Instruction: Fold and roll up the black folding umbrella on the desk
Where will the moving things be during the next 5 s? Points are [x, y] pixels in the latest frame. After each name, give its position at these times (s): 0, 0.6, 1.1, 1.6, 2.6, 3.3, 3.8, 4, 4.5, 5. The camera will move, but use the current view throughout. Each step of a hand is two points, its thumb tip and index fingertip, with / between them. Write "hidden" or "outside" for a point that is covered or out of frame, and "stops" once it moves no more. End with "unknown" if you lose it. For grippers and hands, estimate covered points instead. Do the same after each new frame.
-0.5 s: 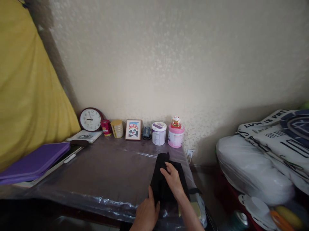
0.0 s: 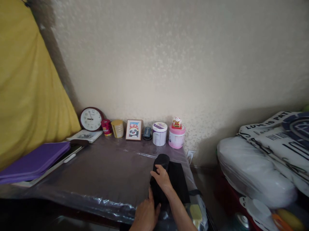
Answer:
right hand: [152, 172]/[154, 165] [151, 174]/[152, 167] [153, 183]/[148, 184] [157, 163]/[154, 164] [184, 176]/[183, 175] [177, 174]/[176, 173] [157, 167]/[158, 161] [154, 169]/[156, 163] [153, 170]/[155, 165] [151, 178]/[147, 177]

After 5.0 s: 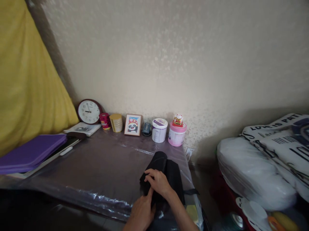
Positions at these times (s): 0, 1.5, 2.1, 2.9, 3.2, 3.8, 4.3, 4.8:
left hand: [152, 205]/[152, 186] [152, 201]/[147, 181] [152, 202]/[147, 181] [151, 201]/[146, 182] [152, 202]/[146, 182] [151, 203]/[146, 183] [151, 203]/[143, 185] [151, 208]/[149, 187]
right hand: [148, 176]/[144, 175] [182, 170]/[180, 170] [176, 175]/[175, 175] [163, 160]/[163, 156] [175, 166]/[172, 162] [154, 161]/[158, 155] [152, 164]/[154, 158] [144, 178]/[142, 172]

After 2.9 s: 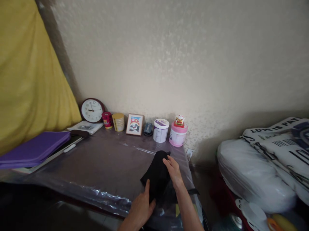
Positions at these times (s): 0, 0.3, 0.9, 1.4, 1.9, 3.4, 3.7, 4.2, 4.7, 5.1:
left hand: [153, 199]/[148, 180] [153, 199]/[148, 180] [152, 201]/[148, 182] [153, 200]/[145, 183] [152, 205]/[151, 186] [151, 200]/[147, 179] [151, 200]/[147, 180] [149, 197]/[146, 179] [149, 197]/[145, 179] [150, 200]/[145, 180]
right hand: [165, 159]/[164, 155] [176, 165]/[173, 162] [155, 160]/[159, 154] [153, 163]/[155, 158] [146, 176]/[144, 170] [180, 170]/[178, 169] [177, 170]/[175, 171] [176, 167]/[172, 171] [173, 159]/[169, 163] [160, 154]/[160, 153]

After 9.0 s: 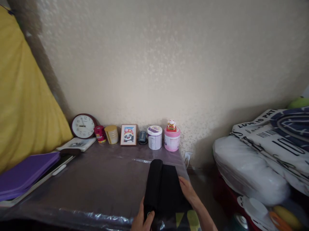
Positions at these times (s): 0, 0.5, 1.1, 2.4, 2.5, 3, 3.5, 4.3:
black folding umbrella: [162, 188] [162, 187] [159, 186] [159, 184] [158, 184] [157, 185] stops
left hand: [152, 207]/[145, 197] [152, 210]/[144, 194] [151, 211]/[144, 194] [150, 215]/[152, 201] [150, 214]/[151, 201] [149, 215]/[145, 192] [149, 213]/[144, 192] [150, 211]/[143, 192]
right hand: [177, 179]/[173, 180] [176, 183]/[175, 183] [155, 178]/[156, 169] [142, 190]/[139, 190] [143, 191]/[140, 193] [149, 173]/[146, 174] [171, 163]/[168, 161] [169, 173]/[167, 175]

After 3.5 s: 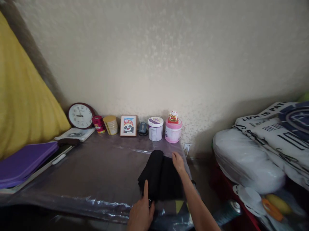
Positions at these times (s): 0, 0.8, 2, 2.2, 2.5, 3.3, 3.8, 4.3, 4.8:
left hand: [150, 201]/[145, 182] [151, 200]/[145, 182] [149, 206]/[148, 184] [149, 207]/[152, 185] [150, 206]/[151, 184] [149, 205]/[145, 183] [150, 205]/[149, 192] [149, 203]/[144, 185] [148, 201]/[142, 184]
right hand: [172, 155]/[169, 153] [170, 165]/[168, 167] [151, 161]/[155, 154] [151, 161]/[154, 154] [157, 168]/[154, 165] [150, 162]/[147, 160] [142, 186]/[136, 190] [169, 159]/[168, 156] [176, 165]/[175, 165]

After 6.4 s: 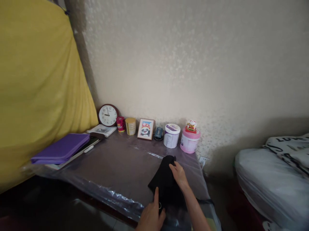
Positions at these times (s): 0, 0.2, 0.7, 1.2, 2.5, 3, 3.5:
right hand: [171, 164]/[170, 162] [167, 164]/[169, 160] [161, 166]/[162, 163] [160, 178]/[155, 175] [189, 172]/[185, 171] [185, 176]/[181, 176] [173, 174]/[174, 170]

